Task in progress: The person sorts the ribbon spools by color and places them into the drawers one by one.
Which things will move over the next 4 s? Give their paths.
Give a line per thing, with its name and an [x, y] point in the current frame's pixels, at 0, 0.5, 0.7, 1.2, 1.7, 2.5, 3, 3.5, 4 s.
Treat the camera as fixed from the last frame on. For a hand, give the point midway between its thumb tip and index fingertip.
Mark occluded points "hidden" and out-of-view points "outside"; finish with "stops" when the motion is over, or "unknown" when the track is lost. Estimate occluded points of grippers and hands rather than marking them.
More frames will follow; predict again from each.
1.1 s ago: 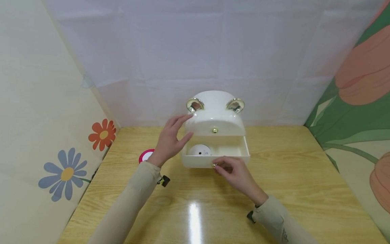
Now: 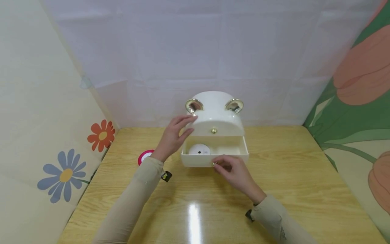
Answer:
white rectangular middle drawer with gold knob: [215, 154] [215, 150] [214, 149] [214, 145] stops
right hand: [206, 165] [206, 159] [205, 156] [205, 150] stops

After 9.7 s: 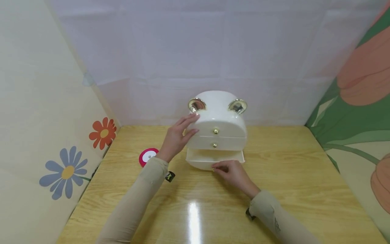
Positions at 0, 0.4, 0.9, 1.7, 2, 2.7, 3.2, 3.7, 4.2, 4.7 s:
left hand: [191, 123] [191, 123] [191, 123] [191, 123] [189, 124] [184, 128] [157, 140] [143, 157] stops

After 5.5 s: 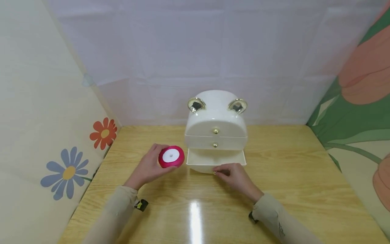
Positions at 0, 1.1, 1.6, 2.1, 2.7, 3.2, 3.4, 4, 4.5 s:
red ribbon spool: [171, 157] [191, 161] [194, 159] [196, 157] [214, 158] stops
left hand: [166, 158] [187, 162] [190, 160] [191, 158] [190, 154] [188, 153] [187, 147] [189, 127] [196, 124]

